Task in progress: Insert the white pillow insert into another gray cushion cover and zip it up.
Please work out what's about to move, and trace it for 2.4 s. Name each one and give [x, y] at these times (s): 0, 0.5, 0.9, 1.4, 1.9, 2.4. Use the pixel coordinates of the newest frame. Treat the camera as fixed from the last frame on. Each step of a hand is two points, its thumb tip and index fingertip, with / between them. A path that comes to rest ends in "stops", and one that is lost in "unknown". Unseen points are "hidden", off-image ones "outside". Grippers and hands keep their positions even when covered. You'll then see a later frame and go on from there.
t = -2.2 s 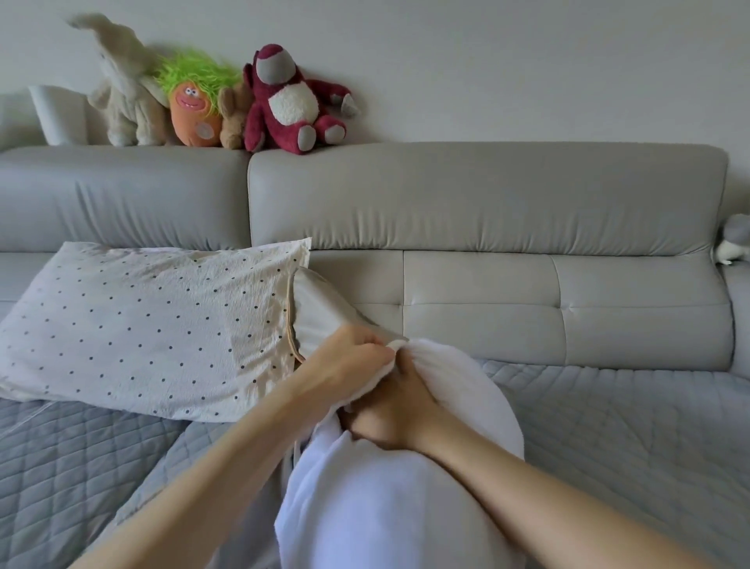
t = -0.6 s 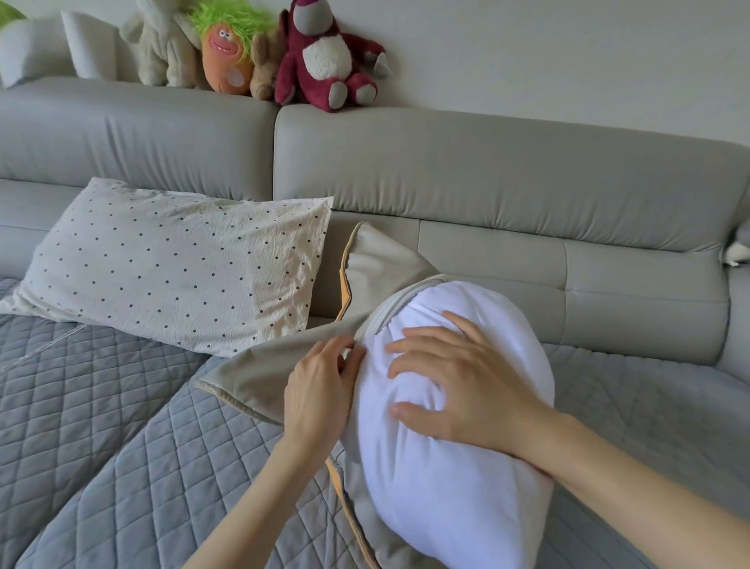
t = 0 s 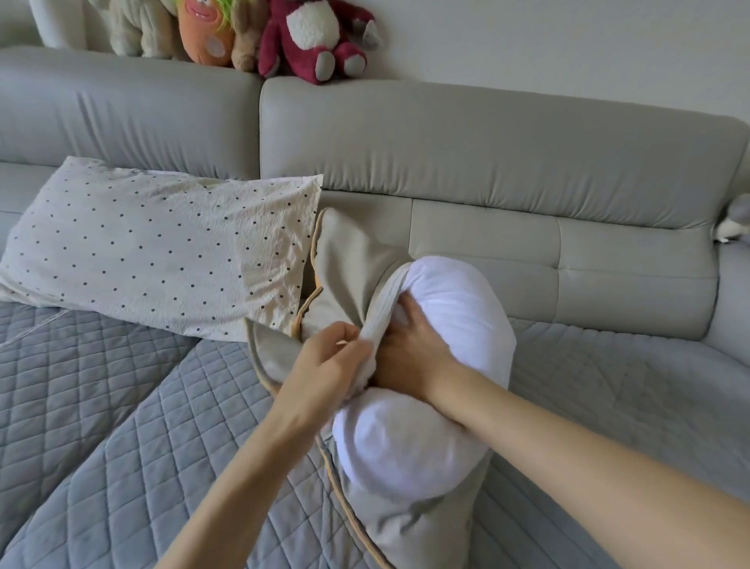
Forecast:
white pillow insert: [422, 405] [388, 348] [416, 320] [470, 401] [462, 441] [474, 439]
gray cushion cover with orange piping: [393, 516] [404, 475] [409, 429] [369, 464] stops
left hand: [378, 340]/[368, 358] [383, 420]/[329, 300] [360, 304]/[345, 261] unknown
right hand: [350, 357]/[345, 329] [335, 299]/[342, 304] [329, 216]/[387, 267] [369, 358]/[389, 290] [352, 397]/[392, 312] [355, 405]/[389, 332]

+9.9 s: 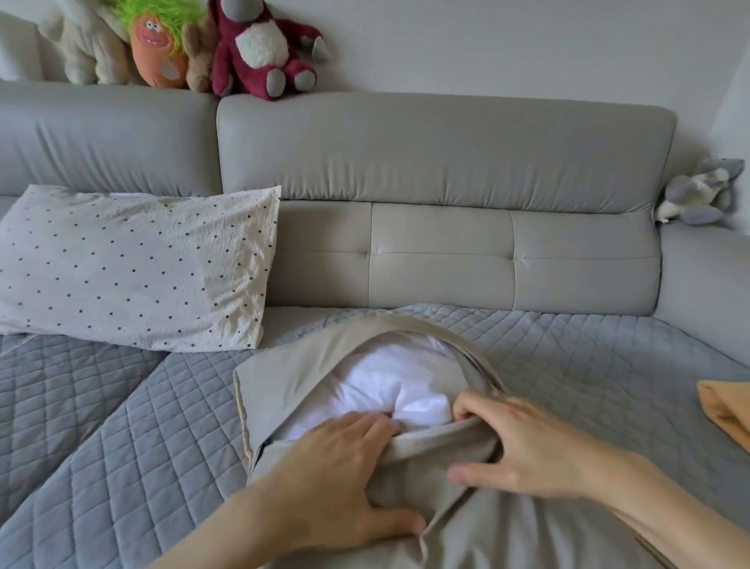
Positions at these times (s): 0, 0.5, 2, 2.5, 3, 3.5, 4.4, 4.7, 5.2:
white pillow insert: [381, 385] [381, 385] [408, 401] [345, 426] [341, 402] [328, 391] [343, 403] [345, 396] [343, 410]
gray cushion cover with orange piping: [428, 475] [420, 517] [477, 431] [414, 443] [406, 426] [392, 421] [411, 410] [415, 423] [434, 447]
left hand: [429, 521]/[418, 414] [410, 534]/[383, 490] [411, 286]/[386, 299] [343, 296]/[346, 281] [357, 303]/[350, 299] [307, 278]/[328, 276] [299, 288]/[327, 277] [326, 311]/[346, 298] [296, 296]/[312, 283]
right hand: [445, 477]/[455, 429] [419, 501]/[466, 478] [432, 292]/[429, 310] [331, 334]/[336, 336] [336, 308]/[328, 323] [321, 325]/[343, 309] [315, 335]/[322, 321] [332, 313]/[325, 300] [354, 374]/[353, 361]

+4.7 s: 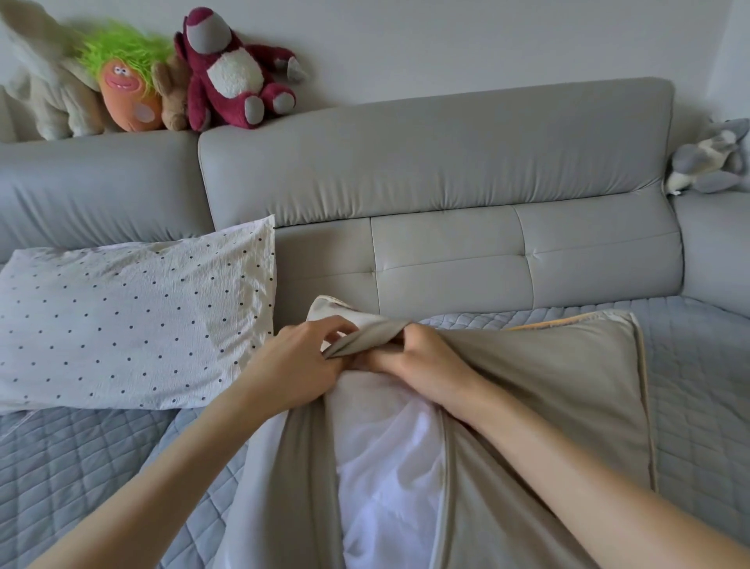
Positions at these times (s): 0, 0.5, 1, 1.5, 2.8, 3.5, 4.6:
white pillow insert: [387, 463] [392, 489] [399, 491] [396, 486] [426, 431] [347, 492] [383, 549]
gray cushion cover with orange piping: [469, 475] [500, 515] [490, 510] [500, 526] [463, 545] [445, 548] outside
left hand: [346, 354]/[365, 336] [311, 347]/[326, 327] [361, 390]/[386, 379] [343, 373]/[362, 340] [423, 492]/[425, 497] [355, 406]/[357, 411] [477, 511]/[477, 432]
right hand: [354, 358]/[343, 344] [390, 429]/[387, 413] [379, 358]/[376, 356] [366, 384]/[385, 349] [405, 376]/[422, 400] [393, 423]/[372, 420] [510, 337]/[452, 375]

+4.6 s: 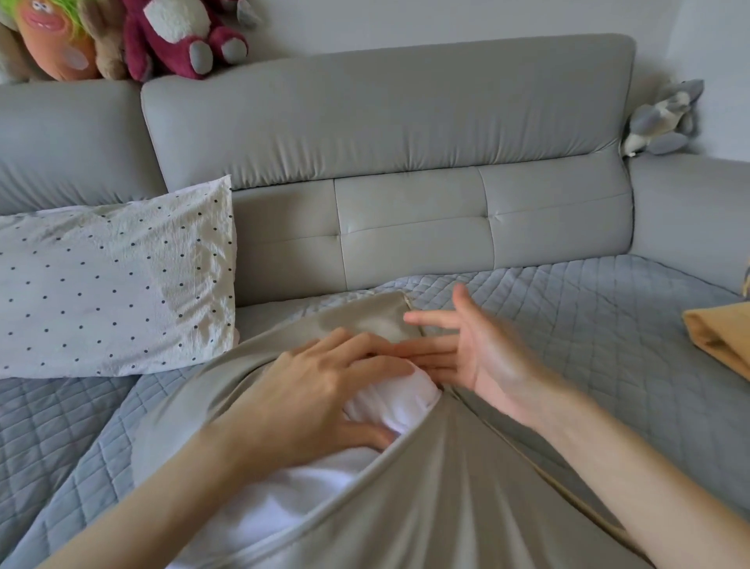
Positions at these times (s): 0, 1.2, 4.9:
white pillow insert: [322, 475] [317, 420] [352, 401]
left hand: [407, 436]/[413, 371] [357, 325]/[340, 339] [356, 380]/[358, 357]
right hand: [448, 283]/[396, 322] [353, 409]/[369, 338] [311, 325]/[326, 322]

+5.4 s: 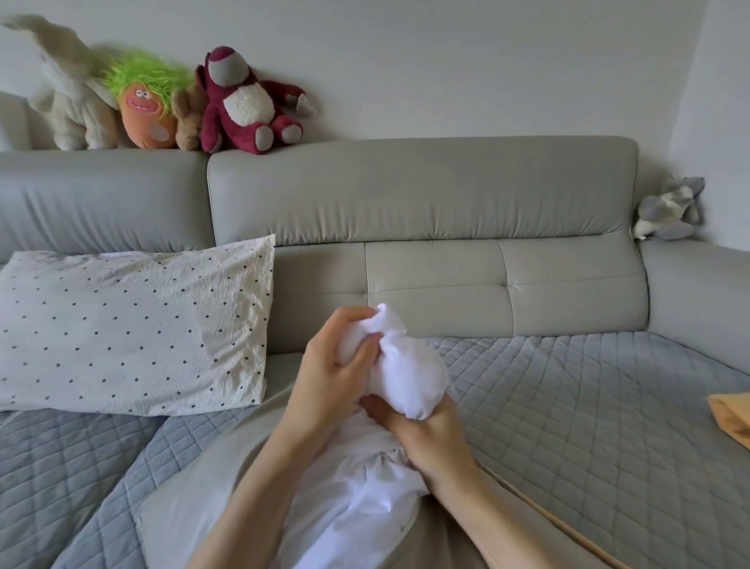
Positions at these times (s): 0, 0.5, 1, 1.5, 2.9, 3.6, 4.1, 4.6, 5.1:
white pillow insert: [357, 463] [354, 457] [353, 475] [353, 485] [336, 513] [336, 537] [345, 542] [292, 547] [294, 530]
gray cushion cover with orange piping: [428, 534] [428, 534] [443, 563] outside outside outside outside outside outside
left hand: [376, 333]/[386, 318] [363, 290]/[409, 291] [352, 412]/[365, 414] [335, 418]/[318, 429] [341, 423]/[356, 403] [332, 447]/[336, 445] [331, 429]/[305, 445] [313, 391]/[312, 423] [341, 375]/[362, 369]
right hand: [360, 404]/[370, 376] [355, 399]/[364, 377] [380, 411]/[393, 390] [390, 423]/[392, 407] [372, 437]/[376, 426] [394, 456]/[400, 452] [423, 456]/[411, 444] [356, 484]/[345, 472] [321, 429]/[336, 385]

